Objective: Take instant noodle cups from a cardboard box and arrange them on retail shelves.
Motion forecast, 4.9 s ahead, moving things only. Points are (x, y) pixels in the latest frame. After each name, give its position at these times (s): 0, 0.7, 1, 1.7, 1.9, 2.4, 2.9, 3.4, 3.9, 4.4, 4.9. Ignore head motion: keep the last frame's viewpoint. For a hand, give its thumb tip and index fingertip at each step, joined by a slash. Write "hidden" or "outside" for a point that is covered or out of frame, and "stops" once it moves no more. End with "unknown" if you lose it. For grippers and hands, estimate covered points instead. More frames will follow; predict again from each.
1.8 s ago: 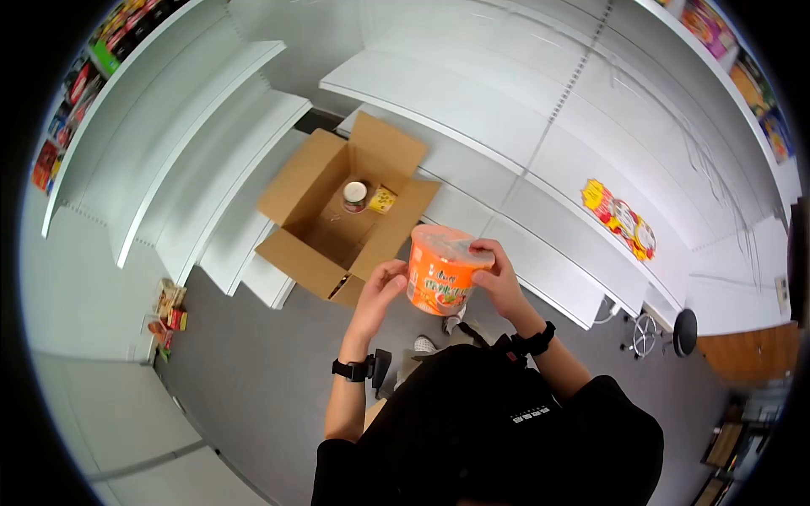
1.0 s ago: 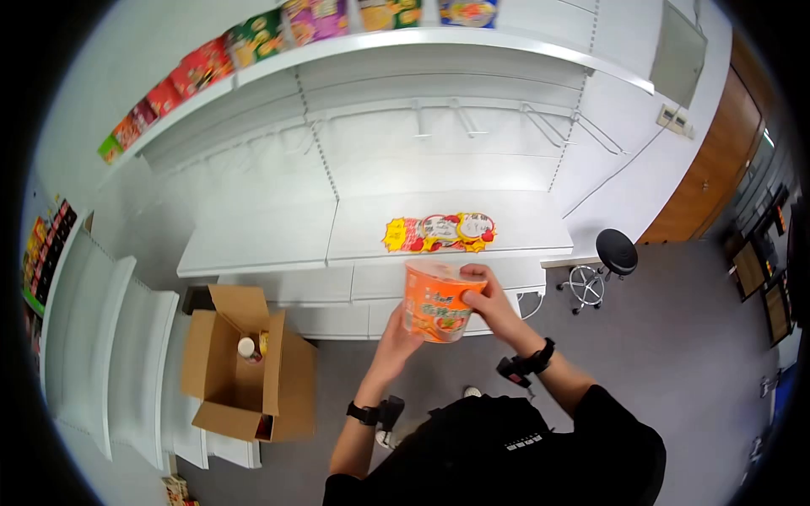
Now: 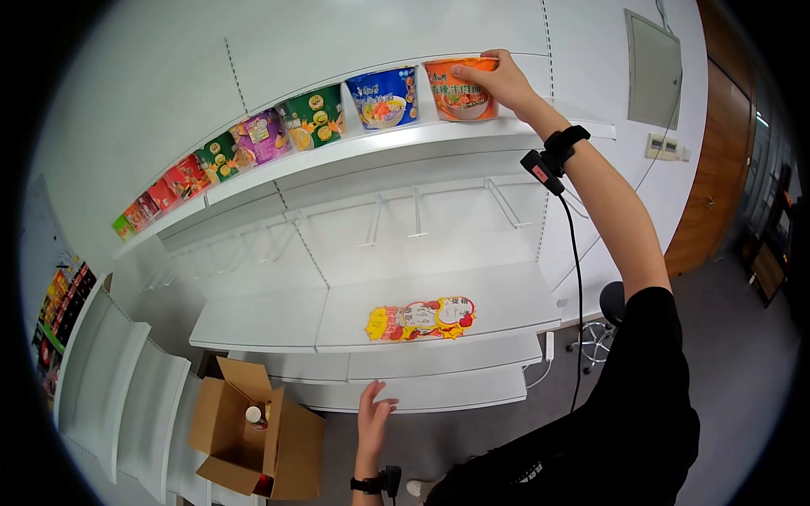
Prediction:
left hand: (385, 403)/(376, 381) (388, 403)/(380, 383) (387, 410)/(376, 390) (308, 453)/(308, 440) (283, 474)/(284, 464) (255, 505)/(261, 502) (232, 475)/(240, 474) (227, 434)/(234, 435) (241, 431)/(245, 434) (251, 420)/(254, 424) (253, 422)/(259, 427)
right hand: (456, 73)/(486, 58) (453, 74)/(484, 56) (451, 75)/(484, 56) (435, 283)/(421, 269) (378, 365)/(365, 368) (290, 397)/(291, 405) (246, 373)/(248, 385) (246, 358)/(247, 368) (246, 367)/(246, 375) (257, 379)/(255, 387) (265, 387)/(262, 394)

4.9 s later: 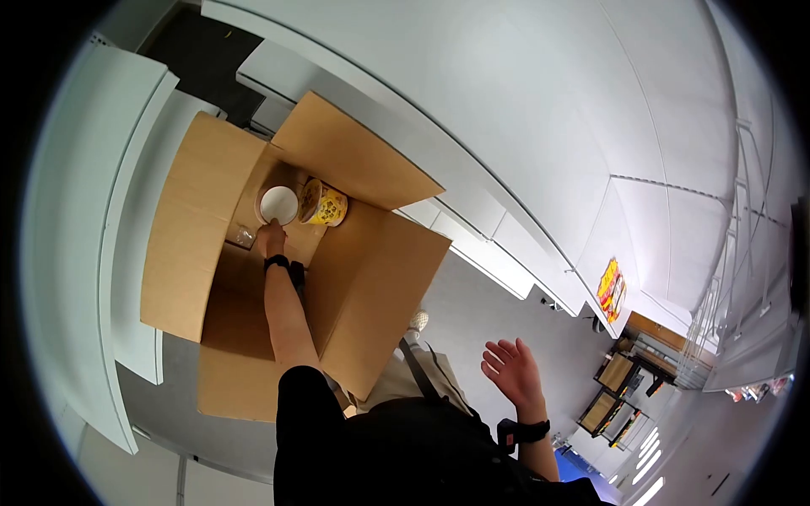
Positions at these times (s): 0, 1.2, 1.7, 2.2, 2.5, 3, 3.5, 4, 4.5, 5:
pink and green instant noodle cup: (277, 205) (544, 455) (517, 482) (562, 473) (603, 442) (630, 424) (649, 422) (714, 418) (725, 391) (726, 388)
left hand: (273, 218)/(282, 231) (513, 486)/(511, 493) outside/(502, 478) (559, 492)/(563, 479) (591, 466)/(604, 445) (625, 437)/(639, 421) (630, 428)/(638, 414) (627, 430)/(631, 417) (620, 432)/(624, 419) (613, 434)/(616, 421)
right hand: (521, 341)/(503, 344) (588, 437)/(563, 445) (564, 477)/(554, 465) (578, 481)/(594, 452) (619, 449)/(621, 427) (637, 434)/(642, 420) (656, 430)/(661, 417) (710, 434)/(717, 423) (725, 408)/(728, 397) (725, 407)/(727, 396)

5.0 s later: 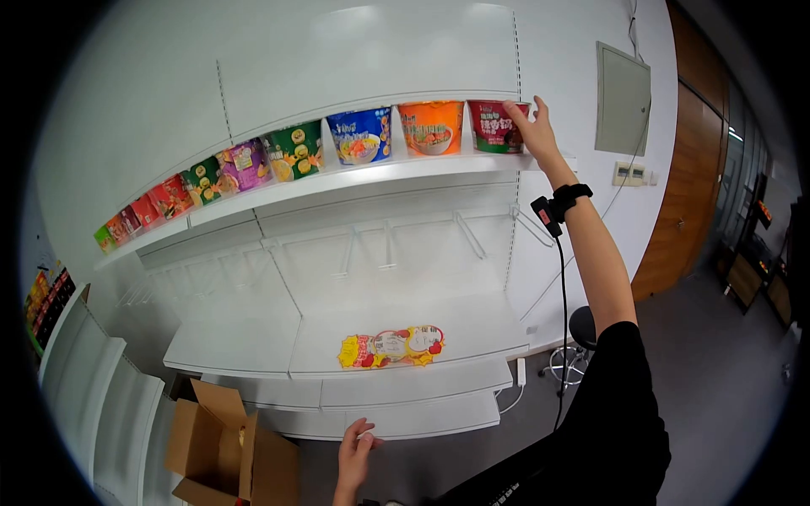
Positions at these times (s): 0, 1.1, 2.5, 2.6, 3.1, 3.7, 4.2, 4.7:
yellow instant noodle cup: (246, 436) (246, 436) (246, 436) (246, 436) (246, 436) (221, 437) (199, 421) (199, 436)
left hand: (368, 435)/(364, 420) outside/(226, 504) (228, 444)/(230, 445) (231, 445)/(232, 445) (240, 442)/(238, 442) (215, 440)/(220, 445) (187, 429)/(190, 434) (183, 443)/(185, 451)
right hand: (507, 107)/(537, 102) (266, 443)/(265, 451) (239, 397)/(236, 402) (239, 402)/(235, 408) (247, 402)/(244, 408) (237, 398)/(234, 404) (195, 419)/(197, 404) (203, 451)/(195, 425)

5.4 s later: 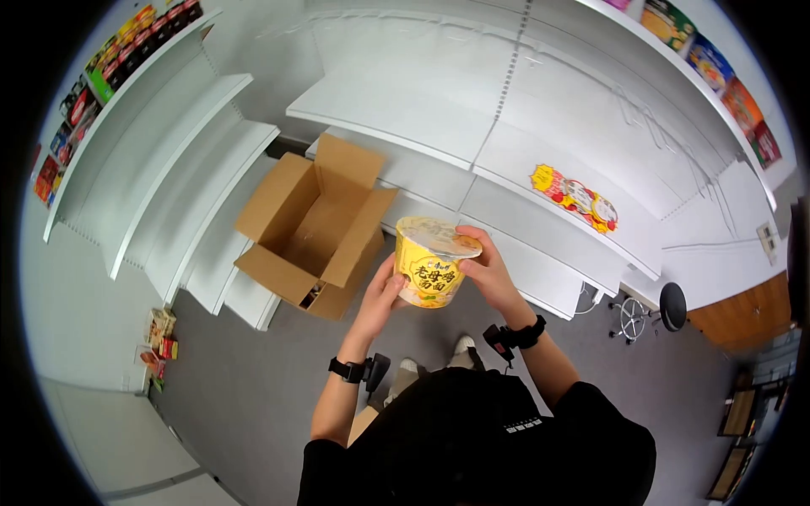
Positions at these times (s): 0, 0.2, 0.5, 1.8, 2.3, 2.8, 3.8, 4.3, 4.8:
yellow instant noodle cup: (433, 262) (484, 255) (601, 270) hidden (780, 184) (780, 183) hidden hidden hidden
left hand: (399, 270)/(403, 253) (461, 270)/(452, 246) (588, 285)/(575, 253) (684, 249)/(682, 237) (687, 283)/(680, 271) (676, 300)/(668, 288) (496, 425)/(489, 416) (424, 433)/(422, 423) (334, 398)/(338, 390)
right hand: (459, 263)/(458, 230) (517, 262)/(522, 225) (629, 281)/(633, 255) unknown

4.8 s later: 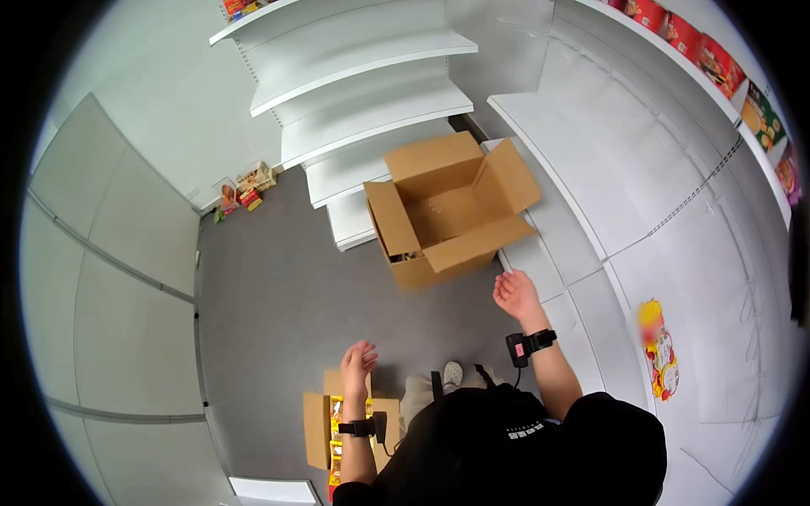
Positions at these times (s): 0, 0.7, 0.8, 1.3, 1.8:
left hand: (360, 346)/(367, 344) (358, 238)/(362, 245) (363, 229)/(366, 236) (383, 221)/(379, 230) (394, 223)/(391, 234)
right hand: (515, 271)/(507, 276) (506, 258)/(505, 266) (504, 251)/(505, 259) (509, 229)/(513, 227) (505, 206)/(502, 211)

